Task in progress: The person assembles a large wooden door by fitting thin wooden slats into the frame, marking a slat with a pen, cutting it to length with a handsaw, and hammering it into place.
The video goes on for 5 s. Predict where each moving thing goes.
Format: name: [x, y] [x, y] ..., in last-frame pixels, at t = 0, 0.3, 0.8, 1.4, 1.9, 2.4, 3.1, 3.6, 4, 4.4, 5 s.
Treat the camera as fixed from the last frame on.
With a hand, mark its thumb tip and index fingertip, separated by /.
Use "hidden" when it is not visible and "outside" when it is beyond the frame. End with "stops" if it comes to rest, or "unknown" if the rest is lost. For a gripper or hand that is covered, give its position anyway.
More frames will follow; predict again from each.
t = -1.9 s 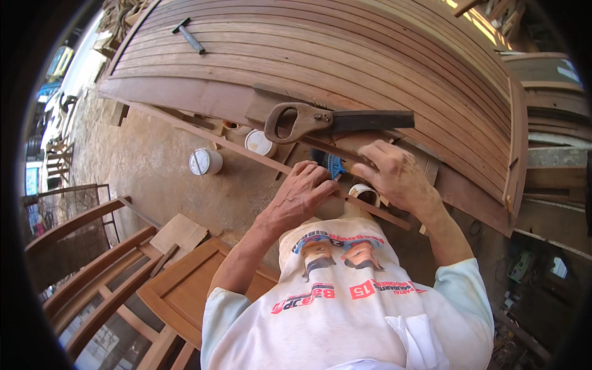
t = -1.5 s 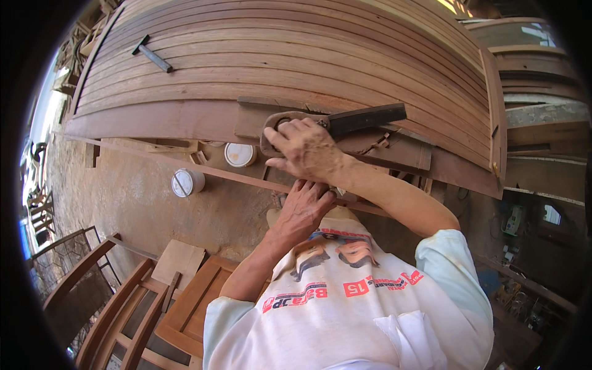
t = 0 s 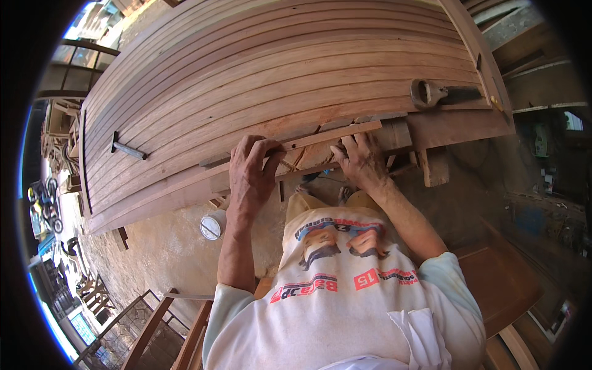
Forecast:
handsaw with wooden handle: [444, 94] [444, 94] [444, 94] [444, 94] [449, 95] [445, 94] [512, 115] [460, 132] [424, 151] [420, 153] [419, 153]
long thin wooden strip: [227, 167] [231, 160] [237, 166] [267, 156] [290, 145] [285, 147] [280, 152] [248, 154] [274, 148] [259, 149] [250, 147]
left hand: [278, 153]/[276, 145] [282, 147]/[280, 140] [285, 158]/[283, 150] [333, 144]/[333, 135] [347, 135]/[349, 126] [346, 133]/[345, 127] [349, 138]/[347, 132] [353, 132]/[353, 125] [353, 133]/[354, 125] [258, 159]/[248, 137] [251, 154]/[239, 132]
right hand: [337, 147]/[344, 135] [344, 145]/[350, 133] [364, 183]/[367, 182] [472, 64]/[471, 58] [416, 88]/[423, 76] [401, 87]/[409, 85] [532, 136]/[540, 123] [469, 173]/[470, 154] [429, 187]/[432, 170] [429, 184]/[429, 169] [425, 186]/[427, 169]

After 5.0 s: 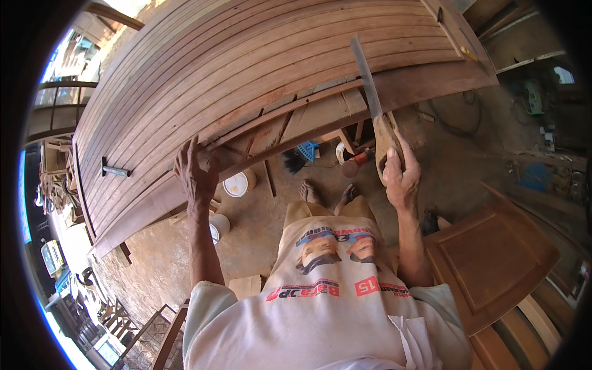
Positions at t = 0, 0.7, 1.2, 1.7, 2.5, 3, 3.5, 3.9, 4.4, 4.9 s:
handsaw with wooden handle: [377, 117] [399, 105] [388, 109] [375, 114] [386, 114] [378, 118] stops
long thin wooden strip: [211, 146] [229, 136] [233, 136] stops
left hand: [213, 152]/[197, 134] [314, 101]/[317, 93] [317, 100]/[317, 93] [311, 105]/[316, 96] [321, 99]/[319, 93] [320, 97]/[321, 82] [321, 97]/[320, 92] [322, 96]/[322, 92] [346, 86]/[332, 78] [346, 81]/[329, 77]
right hand: [391, 150]/[392, 132] [408, 139]/[410, 121] [398, 147]/[401, 126] [389, 154]/[393, 132] [395, 151]/[401, 131] [393, 158]/[396, 137] stops

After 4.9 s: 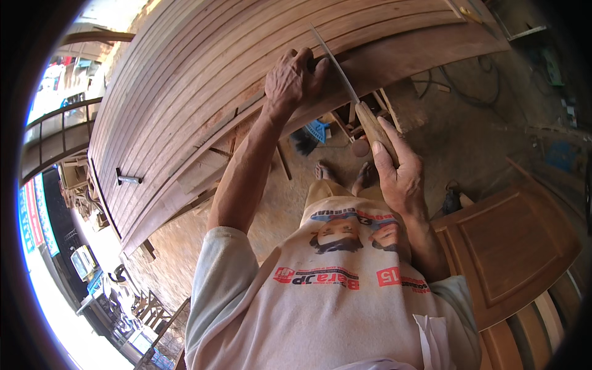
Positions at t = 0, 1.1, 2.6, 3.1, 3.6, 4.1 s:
handsaw with wooden handle: [358, 102] [356, 97] [353, 96] [360, 113] [367, 124] [354, 97]

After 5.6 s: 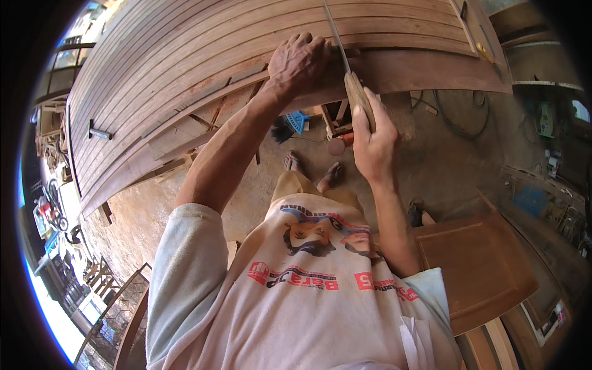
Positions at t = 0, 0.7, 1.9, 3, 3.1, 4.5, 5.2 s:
handsaw with wooden handle: [349, 73] [351, 80] [405, 54] [378, 48] stops
long thin wooden strip: [199, 104] [200, 104] [160, 136] [154, 144] [154, 144] [139, 162] [153, 144]
left hand: [328, 51]/[319, 48] [328, 48]/[318, 46] [177, 135]/[153, 127] [153, 149]/[148, 148] [153, 149]/[147, 148] [124, 174]/[122, 169] [152, 150]/[146, 140]
right hand: [359, 112]/[367, 94] [362, 122]/[371, 101] [394, 79]/[408, 64] [330, 75]/[320, 64] [331, 75]/[321, 65] [240, 109]/[244, 89] [245, 99]/[250, 85]

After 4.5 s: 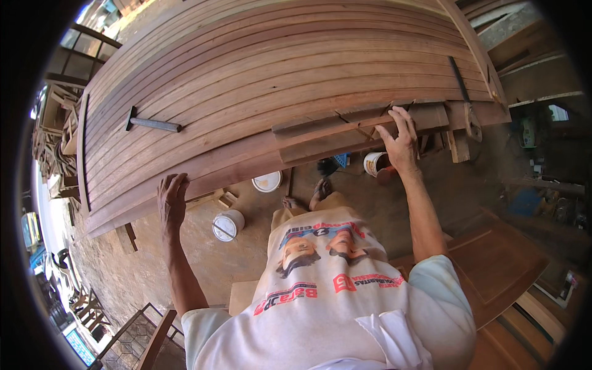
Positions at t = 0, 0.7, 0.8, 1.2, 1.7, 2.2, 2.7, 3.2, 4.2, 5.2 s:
handsaw with wooden handle: [466, 102] [466, 102] [466, 102] [466, 102] [466, 102] [466, 102] [466, 102] [466, 102] [468, 106] [389, 148]
long thin wooden strip: [236, 164] [255, 147] [255, 146] [256, 147] [256, 147] [208, 164] [203, 157] [228, 156] [238, 152] [275, 136]
left hand: [185, 183]/[183, 175] [252, 155]/[245, 141] [258, 152]/[251, 142] [261, 152]/[253, 144] [262, 153]/[253, 145] [266, 137]/[262, 131] [252, 142]/[251, 134] [278, 142]/[268, 121] [269, 143]/[253, 133] [298, 131]/[297, 105]
right hand: [378, 128]/[391, 112] [378, 120]/[387, 110] [379, 120]/[388, 110] [378, 118]/[388, 106] [377, 119]/[387, 108] [368, 115]/[391, 103] [342, 190]/[353, 174] [385, 158]/[394, 150] [466, 117]/[471, 114] [367, 192]/[385, 183]

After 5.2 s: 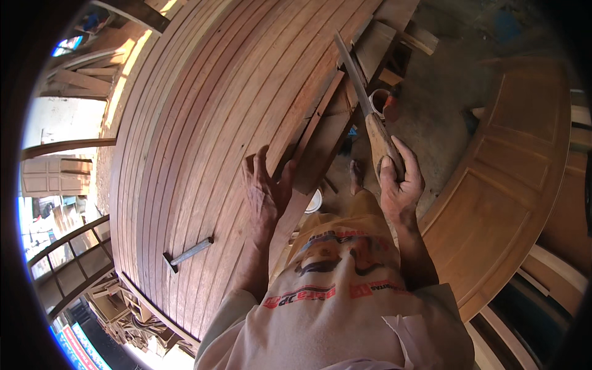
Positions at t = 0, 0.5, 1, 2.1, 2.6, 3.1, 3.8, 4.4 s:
handsaw with wooden handle: [369, 113] [371, 142] [374, 151] [376, 153] [375, 153] [373, 153] [364, 135] [361, 134]
long thin wooden strip: [278, 185] [281, 158] [282, 156] [276, 165] stops
left hand: [290, 163]/[267, 146] [318, 119]/[323, 94] stops
right hand: [387, 160]/[393, 138] [387, 180]/[388, 164] [398, 184]/[394, 168] [402, 185]/[396, 171] [400, 184]/[394, 171] [398, 185]/[391, 172] [369, 174]/[377, 153] [365, 175]/[373, 153]

